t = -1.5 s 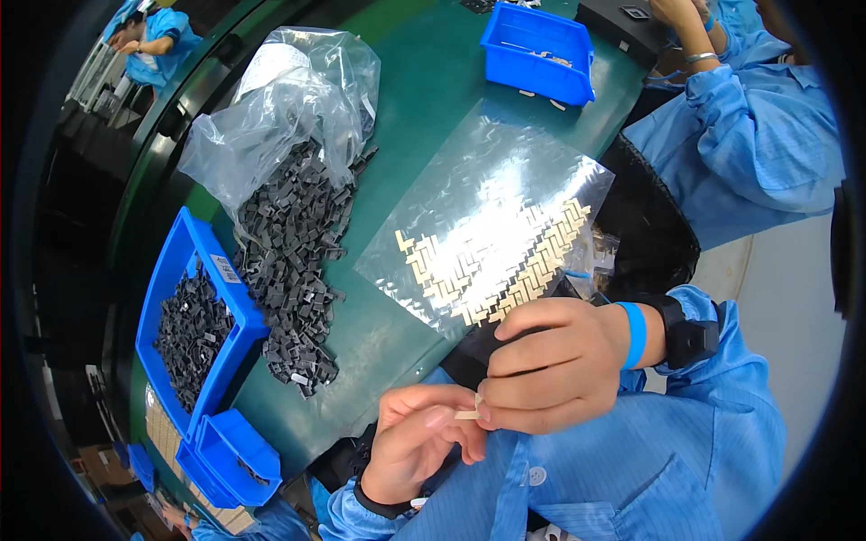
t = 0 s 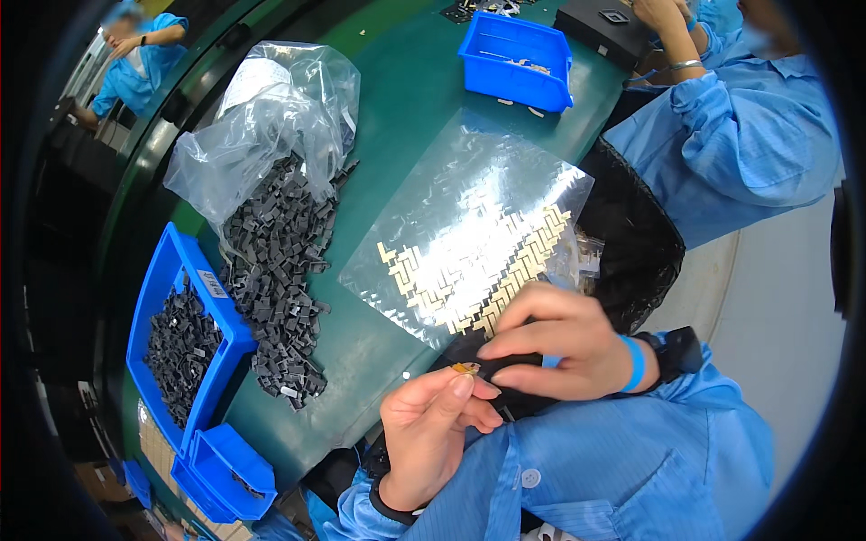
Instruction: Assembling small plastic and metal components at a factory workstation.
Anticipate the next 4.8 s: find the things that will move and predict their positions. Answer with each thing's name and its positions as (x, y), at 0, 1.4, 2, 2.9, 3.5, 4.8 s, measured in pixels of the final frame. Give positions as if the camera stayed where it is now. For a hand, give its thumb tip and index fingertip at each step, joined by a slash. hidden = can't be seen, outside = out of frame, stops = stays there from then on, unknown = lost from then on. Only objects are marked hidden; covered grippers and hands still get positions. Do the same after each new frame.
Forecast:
small L-shaped adhesive strip: (465, 368) (436, 375) (466, 396) (466, 332) (442, 403) (446, 359)
small black plastic housing: hidden hidden hidden hidden (428, 377) (446, 371)
left hand: (458, 387)/(477, 376) (432, 390)/(438, 373) (447, 428)/(466, 420) (321, 320)/(319, 303) (437, 407)/(421, 354) (450, 393)/(434, 362)
right hand: (501, 379)/(492, 357) (541, 323)/(544, 318) (487, 389)/(484, 375) (489, 335)/(490, 329) (458, 416)/(456, 387) (462, 374)/(465, 367)

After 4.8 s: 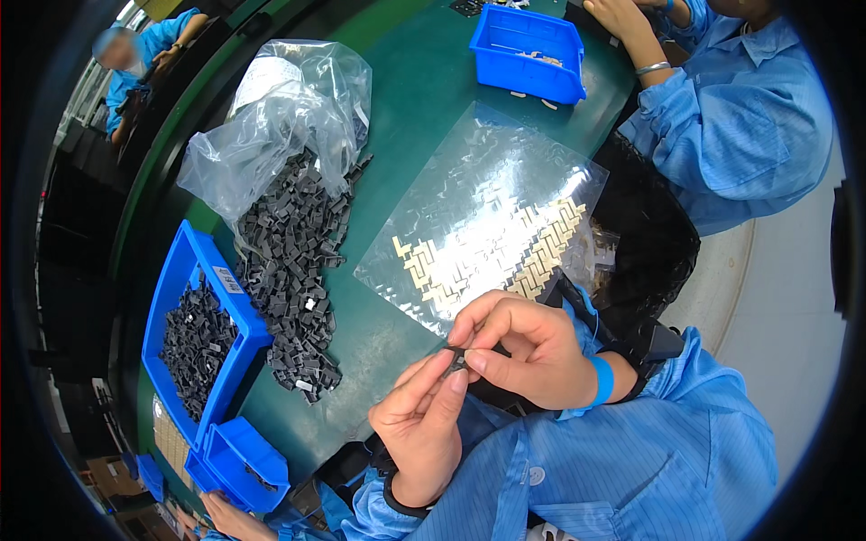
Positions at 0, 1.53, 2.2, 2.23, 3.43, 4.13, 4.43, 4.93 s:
small L-shaped adhesive strip: (456, 352) (460, 362) (472, 379) (472, 379) hidden hidden hidden hidden
small black plastic housing: (456, 364) (455, 369) (471, 382) (471, 382) hidden hidden hidden hidden
small L-shaped adhesive strip: hidden hidden hidden hidden hidden hidden (401, 264) (407, 223)
left hand: (461, 386)/(444, 354) (452, 390)/(443, 369) (475, 393)/(452, 340) (476, 393)/(455, 341) (153, 391)/(121, 372) (407, 306)/(384, 275) (410, 298)/(386, 273) (403, 294)/(356, 269)
right hand: (472, 367)/(475, 359) (471, 371)/(478, 350) (475, 384)/(490, 382) (474, 384)/(489, 382) (517, 372)/(502, 349) (482, 324)/(473, 301) (418, 294)/(413, 266) (430, 222)/(428, 215)

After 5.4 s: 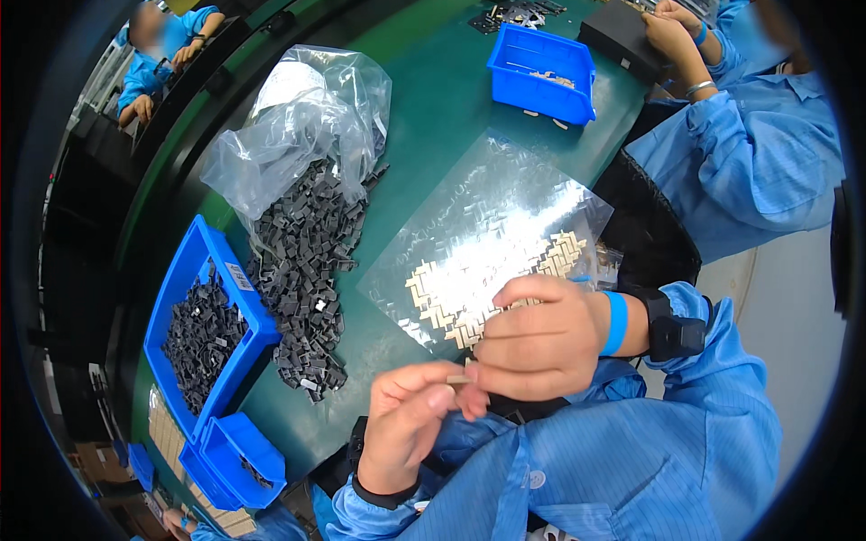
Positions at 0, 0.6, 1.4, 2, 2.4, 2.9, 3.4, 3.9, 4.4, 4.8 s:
small L-shaped adhesive strip: (460, 380) (463, 378) (477, 370) (487, 382) (468, 369) (468, 371) (471, 390) (465, 374) (471, 323) (464, 328)
left hand: (449, 400)/(468, 374) (467, 398)/(478, 384) (473, 387)/(486, 379) (480, 390)/(480, 373) (463, 387)/(458, 368) (450, 381)/(465, 372) (454, 415)/(471, 415) (445, 394)/(440, 380) (334, 324)/(325, 309) (329, 359)/(318, 334)
right hand: (494, 384)/(488, 370) (487, 408)/(477, 389) (639, 245)/(639, 238) (501, 386)/(493, 375) (491, 387)/(483, 376) (549, 330)/(548, 326) (506, 373)/(503, 363) (479, 364)/(481, 358) (492, 327)/(494, 321) (485, 339)/(482, 325)

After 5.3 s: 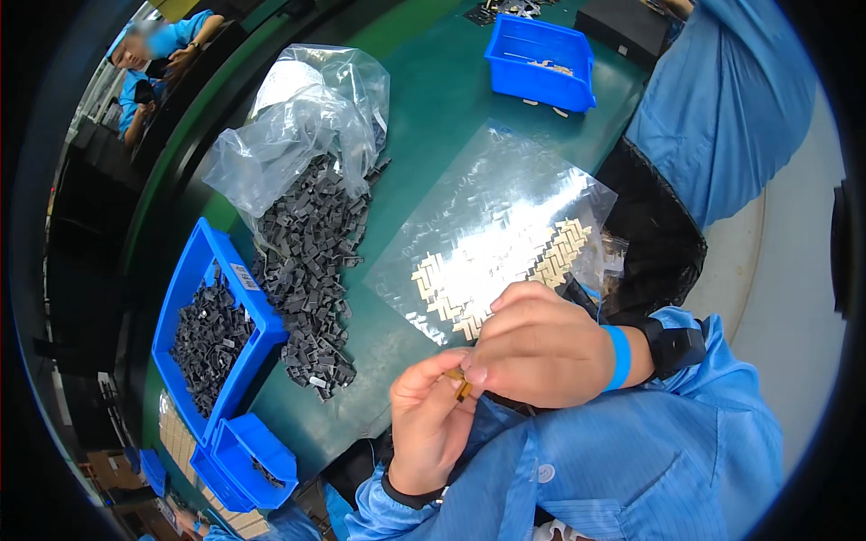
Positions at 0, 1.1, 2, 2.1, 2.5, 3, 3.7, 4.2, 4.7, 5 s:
small L-shaped adhesive strip: (459, 383) (463, 353) (462, 357) (463, 357) (462, 359) (470, 370) (478, 375) (484, 378) hidden hidden
small black plastic housing: (461, 394) (460, 365) (460, 365) (460, 365) (459, 365) (467, 375) (475, 379) (481, 382) hidden hidden
left hand: (450, 390)/(457, 358) (464, 386)/(451, 352) (462, 385)/(452, 357) (460, 383)/(452, 358) (453, 385)/(453, 363) (458, 397)/(451, 373) (478, 392)/(467, 350) (452, 396)/(469, 374) (213, 373)/(161, 357) (402, 342)/(396, 314)
right hand: (480, 388)/(471, 367) (482, 369)/(480, 365) (477, 378)/(482, 371) (475, 377)/(483, 371) unknown

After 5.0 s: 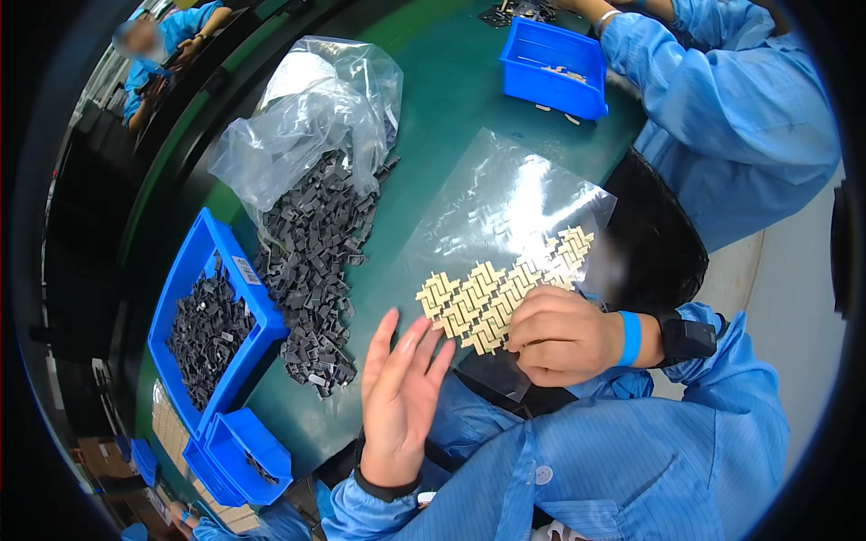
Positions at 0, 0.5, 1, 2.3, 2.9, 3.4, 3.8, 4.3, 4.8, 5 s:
small L-shaped adhesive strip: hidden (438, 311) (457, 265) (473, 367) (486, 364) (479, 361) (475, 362) (452, 366) (479, 387) (479, 371)
left hand: (406, 344)/(399, 315) (431, 330)/(412, 304) (430, 327)/(385, 296) (477, 386)/(479, 377) (483, 381)/(492, 372) (467, 378)/(470, 364) (466, 380)/(476, 364) (444, 382)/(434, 368) (463, 408)/(485, 406) (473, 396)/(485, 384)
right hand: (524, 369)/(525, 359) (450, 332)/(456, 309) (475, 266)/(477, 258) (494, 381)/(495, 370) (537, 361)/(533, 341) (502, 363)/(501, 355) (491, 375)/(484, 364) (654, 243)/(663, 244) (500, 387)/(497, 380) (497, 379)/(498, 375)

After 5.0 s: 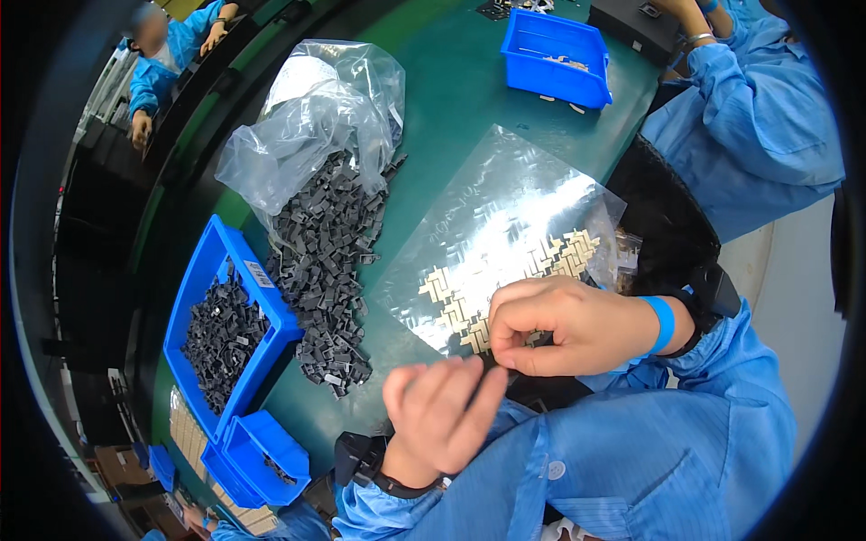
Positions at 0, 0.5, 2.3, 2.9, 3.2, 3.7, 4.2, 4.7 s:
small L-shaped adhesive strip: (492, 364) (494, 295) (473, 348) (477, 350) (474, 353) (478, 355) (475, 356) (484, 376)
small black plastic housing: hidden hidden (473, 360) (475, 362) (472, 365) (474, 364) (471, 365) (483, 380)
left hand: (487, 389)/(499, 376) (362, 311)/(348, 307) (479, 379)/(462, 350) (482, 385)/(468, 353) (481, 384)/(467, 352) (479, 382)/(465, 351) (472, 382)/(458, 348) (488, 393)/(460, 340)
right hand: (510, 371)/(511, 367) (518, 299)/(518, 296) (493, 365)/(494, 361) (495, 365)/(498, 362) (494, 367)/(497, 364) (492, 372)/(500, 365) (491, 373)/(500, 364) (501, 382)/(495, 374)

